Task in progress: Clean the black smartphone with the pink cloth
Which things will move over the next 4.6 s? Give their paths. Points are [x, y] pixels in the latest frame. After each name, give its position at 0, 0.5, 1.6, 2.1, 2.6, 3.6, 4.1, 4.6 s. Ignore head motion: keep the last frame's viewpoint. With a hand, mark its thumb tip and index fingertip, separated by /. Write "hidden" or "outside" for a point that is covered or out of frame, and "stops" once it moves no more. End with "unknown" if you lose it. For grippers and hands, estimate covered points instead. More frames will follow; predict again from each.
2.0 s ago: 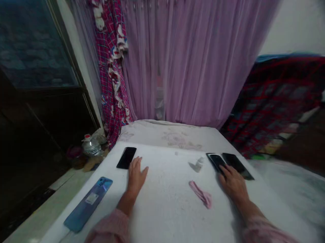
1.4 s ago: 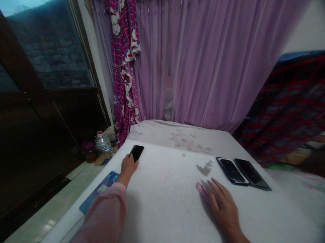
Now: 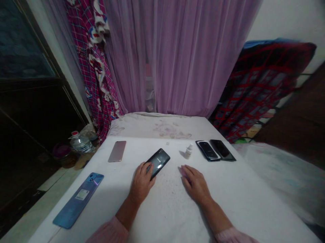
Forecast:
black smartphone: [156, 163] [156, 162] [162, 166] [164, 173] [163, 169] [161, 174] stops
pink cloth: [182, 171] [185, 170] [177, 167] [185, 163] [179, 164] [168, 162] [169, 164] [166, 166]
left hand: [153, 175]/[155, 165] [152, 175]/[157, 167] [153, 175]/[156, 169] [153, 171]/[155, 167] [154, 178]/[152, 167] [154, 182]/[152, 167] stops
right hand: [184, 175]/[181, 167] [187, 171]/[184, 169] [178, 161]/[174, 162] [187, 159]/[182, 159] [181, 163]/[179, 161] [168, 172]/[168, 163] [170, 172]/[169, 163] [166, 172]/[166, 163]

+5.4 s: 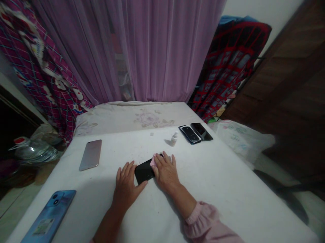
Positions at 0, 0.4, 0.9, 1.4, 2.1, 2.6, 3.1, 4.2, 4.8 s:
pink cloth: [153, 163] [150, 164] [146, 171] [160, 164] [157, 159] [155, 162] [151, 172] [162, 166] [151, 160]
right hand: [152, 166]/[152, 156] [150, 169]/[150, 159] [147, 176]/[145, 165] [163, 168]/[161, 158] [158, 163]/[157, 154] [157, 165]/[156, 156] [153, 179]/[151, 165] [162, 172]/[162, 159] [150, 164]/[151, 154]

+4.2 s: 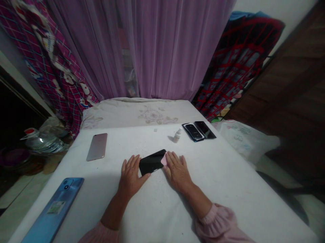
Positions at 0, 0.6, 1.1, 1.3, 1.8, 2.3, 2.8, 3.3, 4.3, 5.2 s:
pink cloth: [165, 160] [154, 155] [157, 159] [157, 154] [157, 166] [154, 156] [160, 161] [151, 160] [165, 151] [140, 163]
right hand: [165, 166]/[165, 154] [153, 158]/[154, 149] [157, 165]/[156, 152] [157, 160]/[156, 149] [159, 174]/[156, 159] [152, 162]/[151, 151] [161, 167]/[158, 154] [151, 168]/[148, 156] [170, 155]/[167, 153] [145, 171]/[140, 162]

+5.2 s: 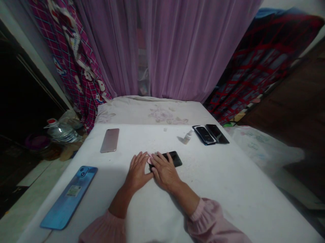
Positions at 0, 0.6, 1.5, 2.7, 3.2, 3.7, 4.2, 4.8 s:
black smartphone: [168, 160] [161, 163] [163, 161] [159, 159] [163, 162] stops
pink cloth: [150, 160] [158, 156] [181, 159] [173, 168] [186, 164] [176, 151] [174, 158] [172, 156]
left hand: [151, 171]/[150, 158] [151, 171]/[150, 158] [152, 171]/[149, 158] [166, 176]/[165, 161] [155, 167]/[163, 151] [161, 168]/[155, 154] [162, 168]/[156, 153] [163, 168]/[157, 153]
right hand: [154, 168]/[149, 159] [161, 162]/[158, 155] [184, 161]/[181, 155] [178, 172]/[171, 166] [186, 161]/[184, 157] [178, 150]/[175, 147] [178, 162]/[173, 157] [177, 160]/[173, 155]

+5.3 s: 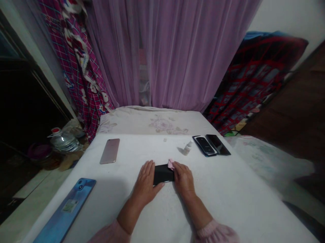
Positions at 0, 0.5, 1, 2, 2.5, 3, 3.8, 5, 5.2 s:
pink cloth: [171, 165] [160, 170] [162, 170] [168, 167] [164, 170] stops
blue smartphone with sticker: [66, 211] [66, 211] [66, 211] [66, 211] [66, 211] [72, 207] [73, 196] [87, 187] [81, 187]
left hand: [160, 182]/[154, 163] [154, 185]/[152, 166] [154, 186]/[152, 166] [158, 186]/[153, 167] [104, 200]/[98, 188] [77, 211]/[63, 202] [66, 198]/[70, 193] [87, 196]/[80, 187] [113, 190]/[105, 176]
right hand: [177, 169]/[171, 161] [163, 178]/[159, 166] [162, 179]/[160, 166] [168, 173]/[167, 163] [167, 175]/[164, 166] stops

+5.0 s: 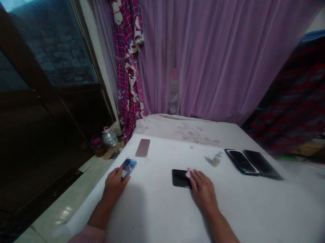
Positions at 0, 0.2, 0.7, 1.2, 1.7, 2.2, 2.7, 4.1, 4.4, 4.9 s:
black smartphone: [184, 179] [184, 179] [184, 179] [197, 179] [197, 182] [193, 181] [197, 179] [198, 175] [200, 175] [195, 173]
pink cloth: [188, 173] [189, 173] [194, 174] [209, 173] [210, 173] [202, 168] [195, 169] [215, 174] [223, 174] [197, 169]
left hand: [126, 176]/[122, 168] [144, 177]/[139, 165] [179, 183]/[175, 167] [191, 187]/[186, 168] [183, 183]/[186, 168] [180, 182]/[184, 167] [186, 173]/[188, 168] stops
right hand: [192, 178]/[189, 170] [192, 178]/[189, 170] [199, 178]/[195, 171] [215, 176]/[208, 171] [215, 177]/[209, 170] [208, 172]/[201, 167] [199, 173]/[194, 168] [218, 179]/[211, 171] [226, 178]/[220, 171] [199, 172]/[196, 166]

